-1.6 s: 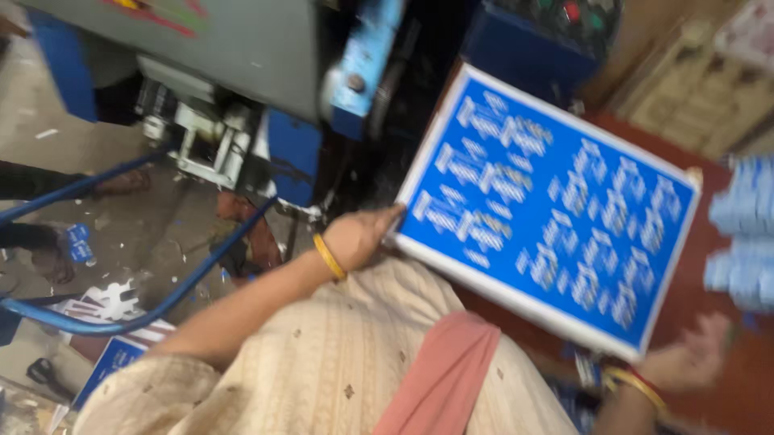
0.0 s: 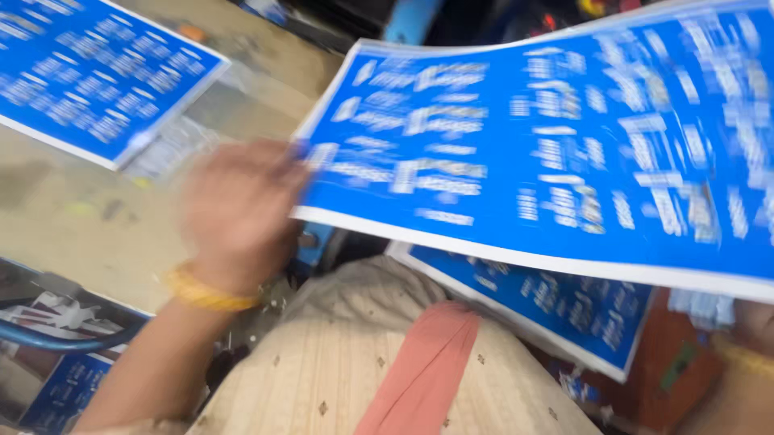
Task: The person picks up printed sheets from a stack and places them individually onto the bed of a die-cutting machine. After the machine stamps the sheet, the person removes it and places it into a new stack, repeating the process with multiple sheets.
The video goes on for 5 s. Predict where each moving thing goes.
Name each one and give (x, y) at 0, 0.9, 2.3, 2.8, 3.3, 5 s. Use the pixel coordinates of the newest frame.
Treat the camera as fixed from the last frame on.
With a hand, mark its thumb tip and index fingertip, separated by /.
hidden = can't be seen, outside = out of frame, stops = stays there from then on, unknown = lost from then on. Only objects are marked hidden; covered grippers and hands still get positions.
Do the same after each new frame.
blue printed sheet: (556, 151) (538, 252) (460, 263) hidden hidden hidden
blue printed sheet: (66, 60) hidden outside (567, 264) (562, 256) (540, 370)
blue printed sheet: hidden hidden outside hidden hidden (580, 222)
left hand: (293, 199)/(302, 169) (414, 293)/(428, 253) (136, 252)/(125, 223) (432, 302)/(448, 273) (409, 300)/(421, 265) (370, 265)/(390, 247)

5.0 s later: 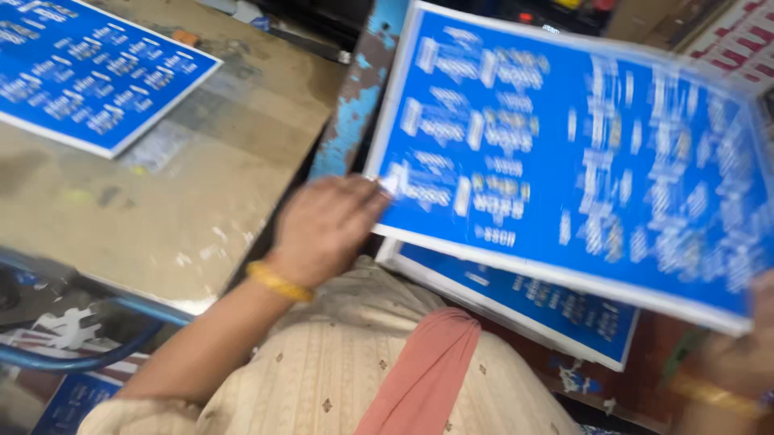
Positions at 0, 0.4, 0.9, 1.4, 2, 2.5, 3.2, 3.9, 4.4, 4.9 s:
blue printed sheet: (568, 163) (517, 209) (486, 215) (486, 215) (486, 215) (486, 215) hidden hidden hidden hidden
blue printed sheet: (66, 66) hidden hidden hidden outside (487, 123) (584, 225) (210, 186) stops
blue printed sheet: hidden hidden hidden hidden outside outside hidden hidden outside (574, 173)
left hand: (353, 220)/(371, 199) (399, 264)/(401, 225) (375, 278)/(378, 238) (185, 334)/(180, 318) (130, 363)/(113, 338) (320, 220)/(335, 192) (386, 256)/(395, 226) (149, 359)/(144, 346) (112, 338)/(94, 318) (358, 232)/(378, 210)
right hand: (698, 312)/(708, 296) (639, 229)/(659, 206) (606, 125)/(622, 118) outside (122, 7)/(133, 6) unknown

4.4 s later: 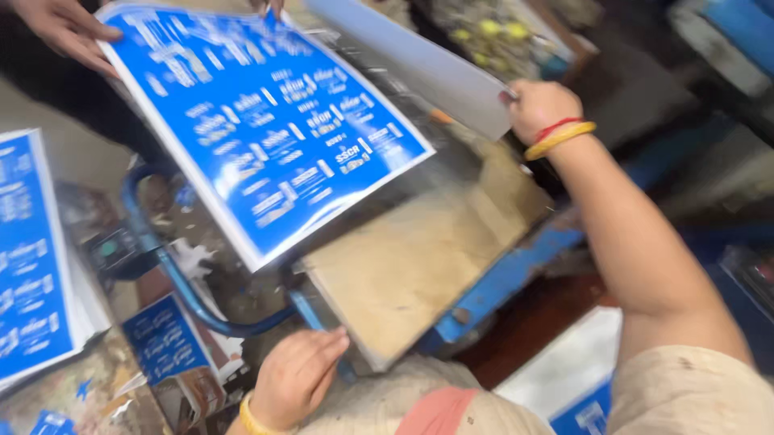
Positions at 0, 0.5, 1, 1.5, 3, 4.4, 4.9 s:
blue printed sheet: (417, 63) outside outside outside outside hidden hidden
blue printed sheet: (260, 121) (260, 121) hidden hidden outside (621, 419) (621, 419)
blue printed sheet: (27, 254) (27, 254) (27, 254) (27, 254) (27, 254) hidden (435, 71)
left hand: (334, 357)/(342, 339) outside (508, 434)/(543, 403) (473, 408)/(504, 376) outside (304, 330)/(307, 314) (317, 369)/(326, 351)
right hand: (509, 98)/(508, 95) outside outside outside outside (659, 120)/(665, 120) (510, 93)/(519, 99)

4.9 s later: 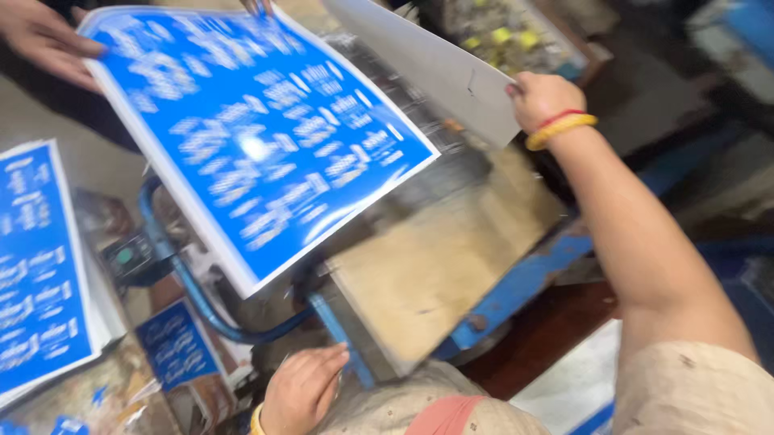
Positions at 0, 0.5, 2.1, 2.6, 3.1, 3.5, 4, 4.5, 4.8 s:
blue printed sheet: (429, 66) outside (542, 395) (542, 395) (542, 395) hidden hidden hidden hidden
blue printed sheet: (254, 127) (254, 127) hidden (399, 73) (768, 425) (699, 419) (642, 396) stops
blue printed sheet: (34, 272) (34, 272) (34, 272) (34, 272) (34, 272) hidden hidden hidden (396, 37)
left hand: (337, 372)/(344, 353) outside (295, 344)/(298, 324) (315, 371)/(316, 353) outside outside/(587, 409) (451, 341)/(460, 321) (273, 351)/(276, 336) (312, 359)/(316, 340)
right hand: (507, 87)/(517, 91) outside (560, 110)/(573, 83) (491, 99)/(492, 87) outside outside outside (569, 91)/(579, 78) (470, 92)/(469, 82)

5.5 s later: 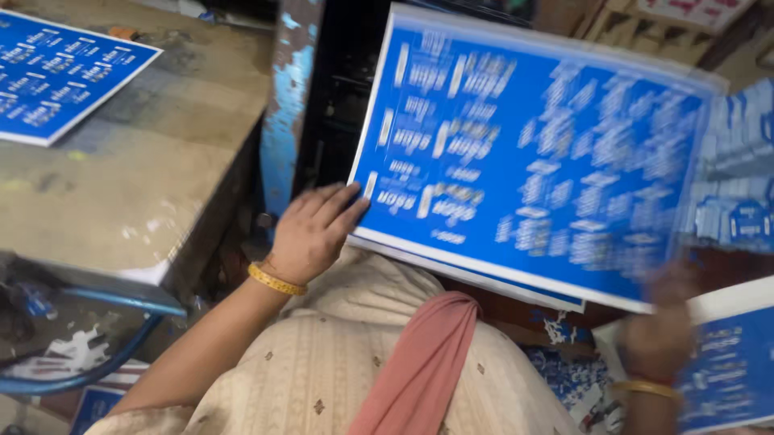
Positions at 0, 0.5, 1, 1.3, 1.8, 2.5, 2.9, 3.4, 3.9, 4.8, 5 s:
blue printed sheet: (532, 157) (472, 180) (485, 208) (485, 208) (485, 208) hidden hidden hidden hidden hidden hidden
blue printed sheet: (54, 73) hidden hidden hidden (45, 36) (488, 213) (485, 204) (497, 211) (497, 211) (497, 211) hidden
blue printed sheet: outside outside outside outside outside outside hidden hidden hidden (530, 201) (479, 230)
left hand: (345, 226)/(357, 197) (349, 246)/(350, 227) (212, 271)/(207, 258) (166, 358)/(158, 346) (124, 367)/(113, 350) (357, 256)/(371, 219) (367, 252)/(349, 204) (262, 251)/(253, 226) (160, 374)/(155, 360) (293, 250)/(302, 237) (364, 273)/(373, 253)
right hand: (609, 300)/(631, 266) (557, 301)/(583, 278) (407, 216)/(406, 192) outside (119, 25)/(130, 25) (562, 347)/(590, 308) (624, 305)/(661, 282) (474, 202)/(476, 178) outside unknown

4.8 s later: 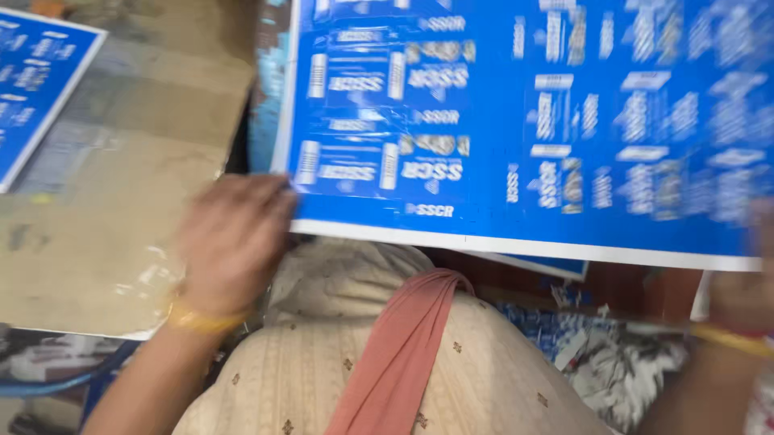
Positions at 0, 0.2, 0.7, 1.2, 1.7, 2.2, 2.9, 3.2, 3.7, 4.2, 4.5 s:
blue printed sheet: (526, 115) (475, 156) (464, 126) (463, 143) (463, 143) (463, 143) hidden hidden hidden hidden hidden
blue printed sheet: (36, 79) (36, 79) hidden hidden hidden outside (456, 135) (447, 146) (425, 162) stops
left hand: (266, 223)/(271, 207) (355, 228)/(360, 205) (333, 235)/(331, 211) (173, 293)/(162, 279) (162, 393)/(149, 386) outside (334, 241)/(326, 206) (323, 232)/(318, 218) (205, 299)/(201, 285) (192, 375)/(184, 366) (97, 382)/(75, 372)

